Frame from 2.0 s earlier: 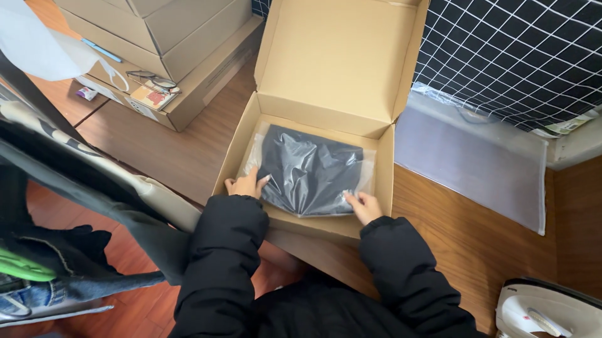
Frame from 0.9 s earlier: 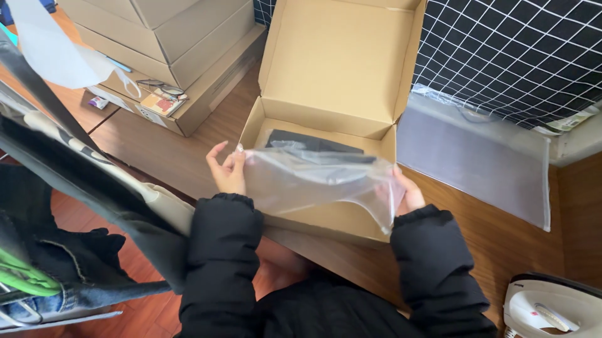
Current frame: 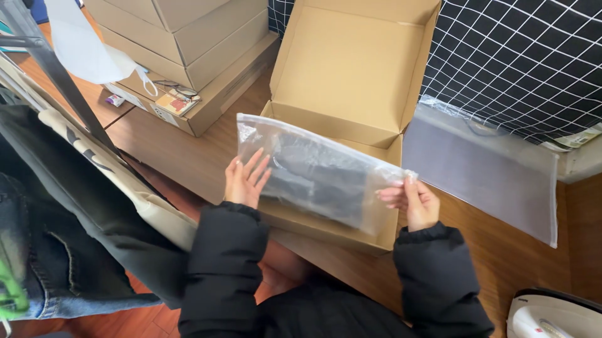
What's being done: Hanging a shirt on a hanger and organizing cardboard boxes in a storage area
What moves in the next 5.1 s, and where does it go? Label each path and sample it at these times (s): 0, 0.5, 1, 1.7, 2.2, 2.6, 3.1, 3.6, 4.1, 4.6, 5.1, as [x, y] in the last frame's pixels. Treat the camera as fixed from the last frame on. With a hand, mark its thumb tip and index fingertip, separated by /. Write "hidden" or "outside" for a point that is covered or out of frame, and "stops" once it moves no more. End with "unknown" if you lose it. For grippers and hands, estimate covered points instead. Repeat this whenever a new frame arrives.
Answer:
clear plastic zip bag: [315, 174] [301, 189] [305, 182] [306, 191] [307, 198] [307, 193] [299, 189] [300, 186] [304, 188] [298, 191] [296, 183]
left hand: [239, 161]/[236, 159] [371, 196]/[375, 175] [376, 191]/[374, 188] [339, 189]/[335, 190] [227, 178]/[225, 178] [299, 181]/[300, 171] [369, 212]/[377, 201] [365, 211]/[370, 198] [360, 215]/[361, 202] [368, 224]/[367, 212] [368, 227]/[367, 221]
right hand: [410, 179]/[398, 187] [385, 193]/[378, 198] [384, 190]/[376, 196] [388, 192]/[385, 204] [397, 191]/[391, 203] [398, 195]/[389, 205] [392, 197]/[382, 199] [374, 196]/[378, 195] [370, 202]/[379, 197] [370, 214]/[377, 210] [366, 224]/[368, 217]

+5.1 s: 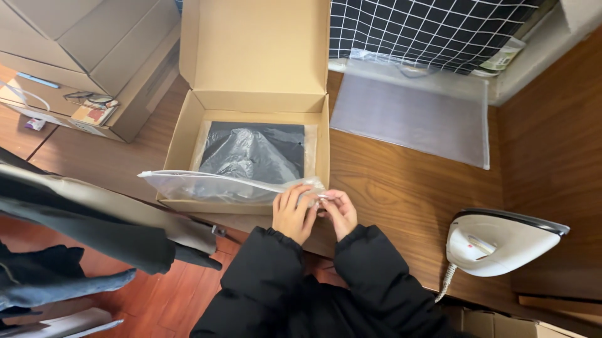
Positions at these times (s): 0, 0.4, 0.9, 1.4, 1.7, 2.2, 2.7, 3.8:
clear plastic zip bag: [246, 169] [252, 167] [251, 173] [253, 168] [257, 169] [254, 168] [262, 175] [270, 162]
black LAAS t-shirt: [253, 158] [253, 158] [253, 158] [253, 158] [253, 158] [253, 158] [253, 158] [278, 155]
left hand: [318, 204]/[317, 198] [316, 207]/[316, 201] [312, 210]/[314, 204] [308, 210]/[313, 205] [305, 209]/[310, 205] [310, 214]/[310, 208] [212, 186]/[210, 189] [218, 190]/[217, 194]
right hand: [325, 201]/[327, 195] [326, 203]/[329, 195] [325, 204]/[328, 199] [325, 206]/[330, 200] [322, 207]/[335, 196] [321, 205]/[326, 202] [339, 196]/[348, 182] [260, 194]/[257, 169]

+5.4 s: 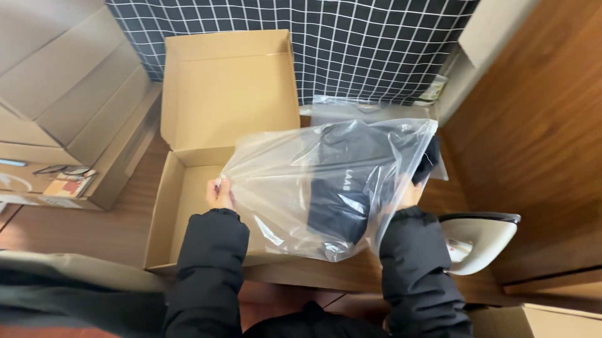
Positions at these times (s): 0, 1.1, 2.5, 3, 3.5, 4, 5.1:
clear plastic zip bag: [325, 188] [283, 153] stops
black LAAS t-shirt: [356, 183] [284, 248] outside outside outside outside outside
left hand: [224, 178]/[224, 182] [280, 258]/[249, 205] outside outside outside outside outside
right hand: [415, 177]/[410, 172] [307, 215]/[295, 188] outside outside outside outside outside

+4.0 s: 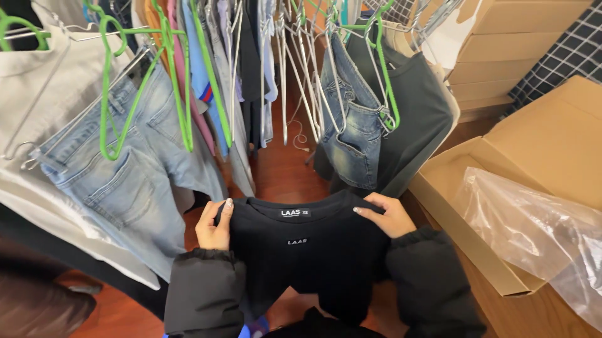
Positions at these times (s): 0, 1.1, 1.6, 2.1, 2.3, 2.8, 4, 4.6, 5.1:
black LAAS t-shirt: [303, 249] [307, 146] [300, 132] [304, 156] [314, 177] [369, 236] [366, 266] [378, 259] [377, 267]
green plastic hanger: [383, 70] outside outside [371, 35] [374, 90] [490, 126] [466, 216] [460, 227] [415, 230]
left hand: [231, 201]/[234, 203] [258, 108]/[258, 111] [247, 106]/[248, 108] [268, 124]/[267, 124] [283, 144]/[282, 145] [356, 191]/[353, 188] [350, 209]/[348, 208] [395, 231]/[392, 232] [347, 213]/[345, 215]
right hand: [359, 211]/[361, 211] [368, 82]/[376, 69] [350, 71]/[358, 58] [369, 125]/[375, 114] [378, 157]/[377, 158] [449, 190]/[444, 189] [456, 218]/[440, 250] [446, 222]/[427, 251] [416, 231]/[415, 227]

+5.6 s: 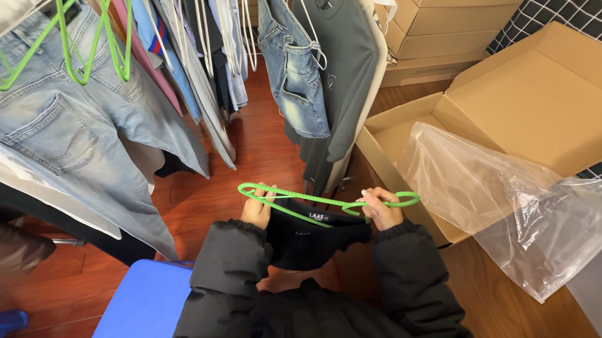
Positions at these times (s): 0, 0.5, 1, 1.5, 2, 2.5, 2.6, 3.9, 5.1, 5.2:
black LAAS t-shirt: [306, 237] [316, 238] [318, 243] [318, 235] [318, 223] [313, 237] [313, 239] [316, 233] [292, 219] [289, 217]
green plastic hanger: [334, 207] [341, 199] [339, 198] [338, 193] [346, 191] [344, 197] [340, 197] [341, 193] [288, 178] [285, 178]
left hand: [277, 192]/[273, 190] [288, 214]/[294, 207] [287, 233]/[277, 221] [277, 211]/[273, 206] [267, 184]/[262, 184] [255, 202]/[253, 202] [263, 206]/[262, 204] [269, 199]/[264, 199] [248, 181]/[240, 179] [247, 181]/[240, 180]
right hand: [365, 193]/[370, 206] [372, 181]/[378, 196] [370, 178]/[377, 193] [367, 177]/[373, 189] [373, 179]/[379, 190] [359, 177]/[367, 187] [349, 178]/[357, 186] [349, 167]/[356, 179] [368, 182]/[364, 179] [369, 185]/[365, 180]

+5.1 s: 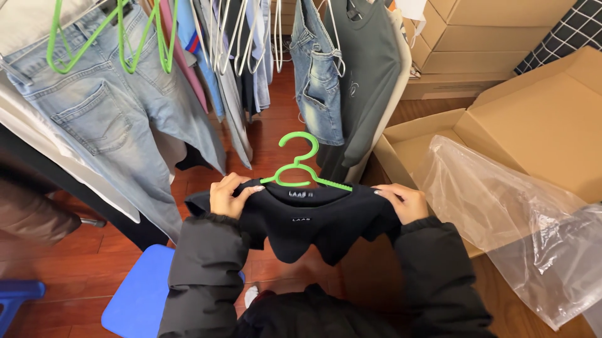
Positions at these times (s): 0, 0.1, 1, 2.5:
black LAAS t-shirt: [301, 225] [298, 223] [314, 235] [370, 168]
green plastic hanger: [299, 185] [296, 185] [335, 185] [383, 101]
left hand: [260, 187]/[253, 184] [259, 187]/[252, 185] [258, 171]/[258, 170] [342, 105]/[333, 115]
right hand: [378, 192]/[374, 188] [379, 194]/[375, 190] [373, 219]/[376, 211] [393, 147]/[393, 145]

